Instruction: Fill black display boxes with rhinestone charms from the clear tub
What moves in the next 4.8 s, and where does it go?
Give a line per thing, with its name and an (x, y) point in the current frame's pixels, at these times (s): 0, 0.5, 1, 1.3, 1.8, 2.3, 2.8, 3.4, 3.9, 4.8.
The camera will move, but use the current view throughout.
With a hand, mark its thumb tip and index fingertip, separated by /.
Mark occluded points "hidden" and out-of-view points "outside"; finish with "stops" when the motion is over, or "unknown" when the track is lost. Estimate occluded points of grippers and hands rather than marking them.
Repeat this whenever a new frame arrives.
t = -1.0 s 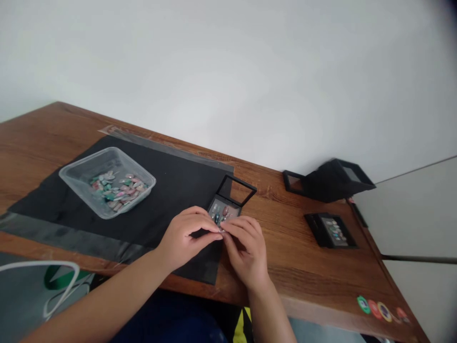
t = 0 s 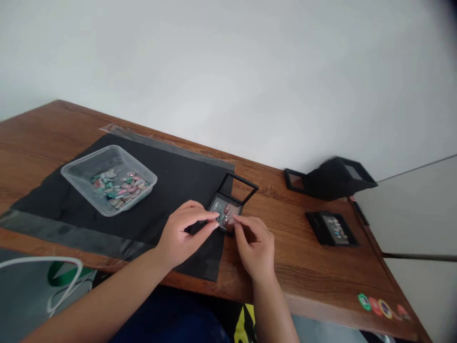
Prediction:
left hand: (214, 222)/(220, 218) (212, 218)/(216, 218) (212, 218)/(216, 219) (212, 218)/(216, 219) (212, 218)/(215, 219) (212, 218)/(215, 219) (212, 218)/(215, 220) (196, 201)/(199, 201) (200, 207)/(204, 206) (199, 205)/(202, 205)
right hand: (237, 223)/(231, 219) (240, 226)/(233, 222) (238, 226)/(234, 220) (238, 223)/(236, 221) (229, 226)/(233, 223) (243, 217)/(240, 223) (240, 220)/(240, 230) (243, 229)/(242, 223) (232, 224)/(238, 227) (231, 224)/(234, 221)

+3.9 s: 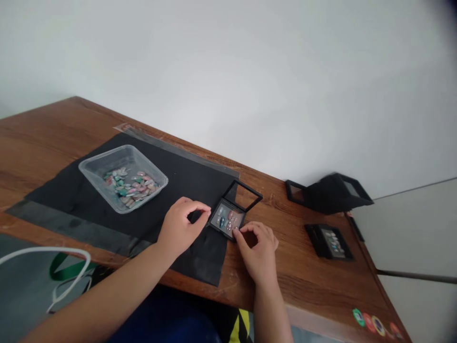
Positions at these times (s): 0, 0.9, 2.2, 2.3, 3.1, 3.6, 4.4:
left hand: (206, 211)/(210, 211) (205, 209)/(208, 209) (206, 212)/(209, 212) (206, 211)/(209, 212) (198, 215)/(202, 216) (199, 219)/(203, 221) (205, 223)/(205, 222)
right hand: (235, 230)/(240, 233) (234, 230)/(236, 227) (233, 229)/(234, 218) (232, 230)/(234, 219) (238, 230)/(241, 225) (237, 230)/(239, 228) (235, 232)/(236, 229)

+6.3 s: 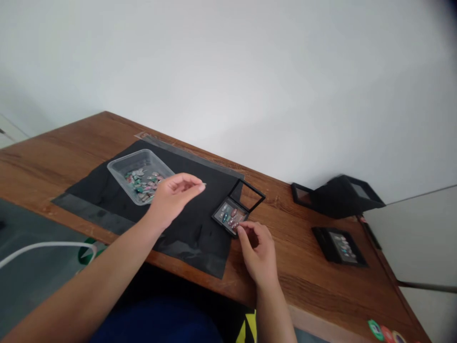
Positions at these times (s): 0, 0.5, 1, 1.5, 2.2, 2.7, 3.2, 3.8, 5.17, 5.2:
small silvery rhinestone charm: (204, 185) (131, 153) (132, 160) hidden hidden hidden hidden hidden hidden hidden
left hand: (202, 187)/(198, 184) (134, 153)/(127, 149) (130, 162)/(128, 160) (167, 202)/(166, 193) (226, 239)/(231, 184) (234, 237)/(237, 187) (237, 239)/(236, 188) (235, 231)/(231, 192) (230, 218)/(227, 190) (230, 218)/(227, 190)
right hand: (239, 227)/(238, 227) (239, 226)/(237, 226) (240, 227)/(239, 226) (246, 225)/(244, 226) (277, 180)/(255, 181) (261, 185)/(246, 187) (265, 185)/(245, 194) (247, 194)/(239, 199) (234, 226)/(235, 193) (234, 226)/(235, 193)

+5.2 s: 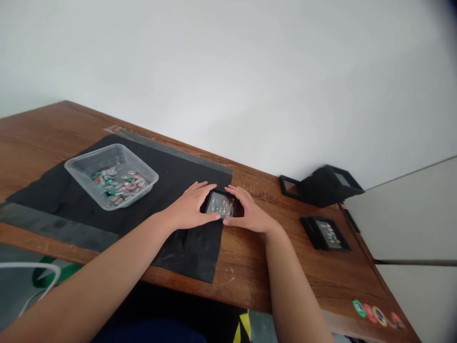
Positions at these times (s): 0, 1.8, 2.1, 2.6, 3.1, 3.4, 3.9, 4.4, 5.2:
black display box with charms: (222, 205) hidden (350, 233) (338, 232) stops
small white rhinestone charm: hidden hidden hidden hidden hidden hidden hidden (210, 172) (237, 190)
left hand: (219, 215)/(216, 186) (217, 210)/(218, 199) (217, 210)/(218, 200) (213, 211)/(220, 203) (149, 164)/(152, 166) (146, 183)/(142, 177) (131, 168)/(129, 174) (206, 170)/(206, 174) (234, 187)/(236, 189)

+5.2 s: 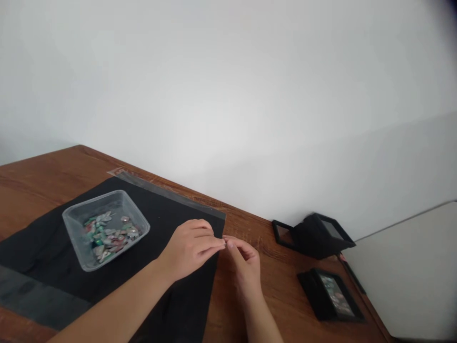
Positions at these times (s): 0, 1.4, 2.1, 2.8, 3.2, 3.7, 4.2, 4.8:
empty black display box: (333, 230) (333, 230) (333, 230) (333, 230) (333, 230) hidden hidden (220, 228)
small white rhinestone charm: (226, 243) (227, 236) (223, 238) (216, 227) (216, 229) (212, 221) (208, 217) (195, 218)
left hand: (222, 241)/(224, 243) (216, 238)/(226, 229) (221, 241)/(226, 235) (215, 230)/(217, 224) (214, 230)/(215, 224) (211, 223)/(211, 218) (207, 219)/(207, 216) (195, 220)/(195, 216)
right hand: (228, 241)/(225, 241) (230, 239)/(227, 249) (227, 239)/(223, 247) (237, 235)/(224, 241) (296, 213)/(317, 211) unknown

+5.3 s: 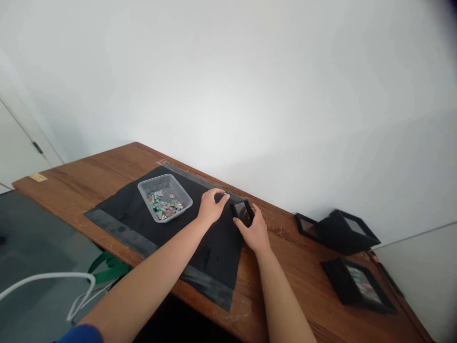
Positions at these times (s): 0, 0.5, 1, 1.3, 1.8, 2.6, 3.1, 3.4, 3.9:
empty black display box: (243, 212) (244, 212) (242, 215) (239, 214) (234, 220) (235, 227) stops
left hand: (227, 194)/(225, 193) (175, 188)/(164, 177) (241, 231)/(237, 201) (239, 225)/(238, 203) (234, 233)/(237, 208) (232, 236)/(235, 216) (233, 237)/(232, 217) (233, 239)/(233, 217) (233, 243)/(233, 218)
right hand: (236, 218)/(252, 203) (237, 214)/(252, 202) (245, 225)/(244, 200) (239, 227)/(254, 196) (231, 240)/(247, 199) (233, 242)/(234, 206) (234, 241)/(236, 212) (236, 242)/(233, 210) (239, 245)/(229, 214)

